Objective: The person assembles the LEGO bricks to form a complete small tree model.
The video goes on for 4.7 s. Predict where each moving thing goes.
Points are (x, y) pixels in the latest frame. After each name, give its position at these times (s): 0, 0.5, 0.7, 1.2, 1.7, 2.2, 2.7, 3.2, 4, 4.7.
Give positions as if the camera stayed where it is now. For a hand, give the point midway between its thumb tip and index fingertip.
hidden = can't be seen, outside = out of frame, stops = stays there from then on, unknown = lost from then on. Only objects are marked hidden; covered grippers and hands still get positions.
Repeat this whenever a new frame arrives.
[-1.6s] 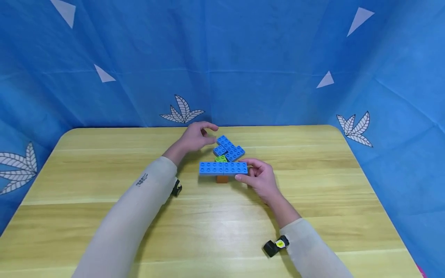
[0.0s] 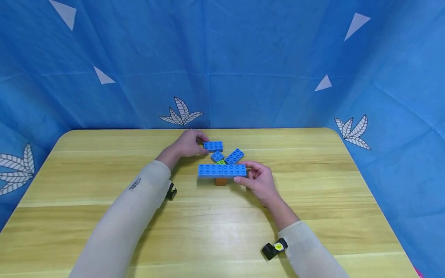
blue 2x4 LEGO brick: (213, 146) (210, 144) (208, 142) (210, 144) (213, 155) (216, 164) (216, 167) stops
left hand: (210, 147) (207, 145) (205, 144) (206, 146) (209, 156) (211, 165) (212, 167) stops
right hand: (238, 171) (238, 171) (238, 171) (238, 171) (238, 171) (238, 171) (238, 171) (229, 168) stops

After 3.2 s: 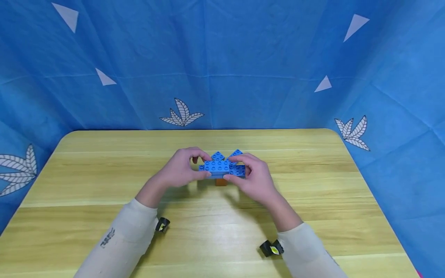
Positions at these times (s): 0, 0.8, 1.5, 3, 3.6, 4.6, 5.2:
blue 2x2 LEGO brick: (218, 156) (218, 156) (218, 156) (218, 156) (218, 156) (218, 154) (230, 147)
right hand: (229, 168) (228, 170) (226, 170) (226, 144) (223, 151) (221, 153) (234, 148)

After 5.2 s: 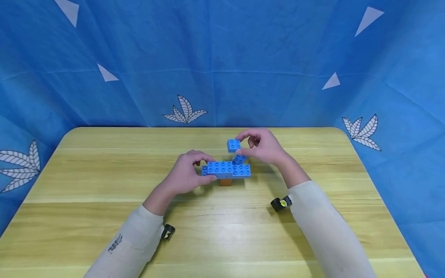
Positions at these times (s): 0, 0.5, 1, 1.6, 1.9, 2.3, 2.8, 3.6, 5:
LEGO tree model with orange trunk: (226, 176) (226, 177) (226, 176) (226, 177) (225, 177) (226, 176) (226, 177) (229, 177) (235, 171)
blue 2x2 LEGO brick: (234, 145) (240, 160) (240, 167) (239, 168) (239, 168) (239, 168) (240, 169) (242, 168) (247, 167)
left hand: (218, 170) (218, 170) (218, 171) (218, 171) (218, 170) (218, 170) (218, 170) (221, 171) (226, 165)
right hand: (238, 146) (245, 161) (244, 168) (240, 169) (238, 170) (241, 169) (250, 151) (243, 156) (251, 154)

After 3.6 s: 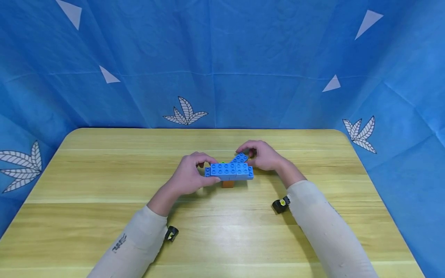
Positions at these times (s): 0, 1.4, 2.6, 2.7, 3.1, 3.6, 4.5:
LEGO tree model with orange trunk: (229, 178) (235, 172) (238, 169) stops
blue 2x4 LEGO brick: (223, 170) (227, 165) (229, 165) (229, 165) (234, 167) stops
blue 2x2 LEGO brick: (242, 170) (247, 168) (250, 165) (250, 165) hidden hidden hidden
left hand: (221, 172) (226, 166) (231, 162) (231, 160) (238, 156) stops

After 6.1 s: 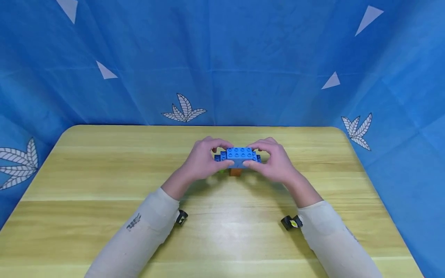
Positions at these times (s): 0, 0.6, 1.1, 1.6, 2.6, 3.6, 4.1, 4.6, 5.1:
lime green 2x2 LEGO brick: (222, 171) (222, 171) (222, 171) (221, 166) (207, 145) (232, 140) (235, 146) stops
left hand: (235, 155) (217, 160) (221, 162) (225, 166) (209, 147) (232, 140) (235, 146) stops
right hand: (246, 156) (253, 160) (256, 158) (256, 157) (255, 156) (249, 156) stops

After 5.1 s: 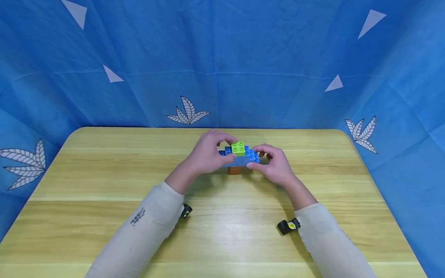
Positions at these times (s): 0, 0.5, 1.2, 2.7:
LEGO tree model with orange trunk: (236, 164) (235, 165) (234, 164) (228, 159)
blue 2x4 LEGO brick: (232, 162) (230, 162) (228, 161) (222, 151)
blue 2x2 LEGO brick: (250, 158) (249, 159) (248, 159) (238, 151)
blue 2x4 LEGO brick: (240, 157) (236, 158) (235, 158) (228, 145)
lime green 2x2 LEGO brick: (238, 148) (236, 149) (235, 149) (227, 139)
left hand: (239, 149) (223, 153) (218, 161) (212, 157)

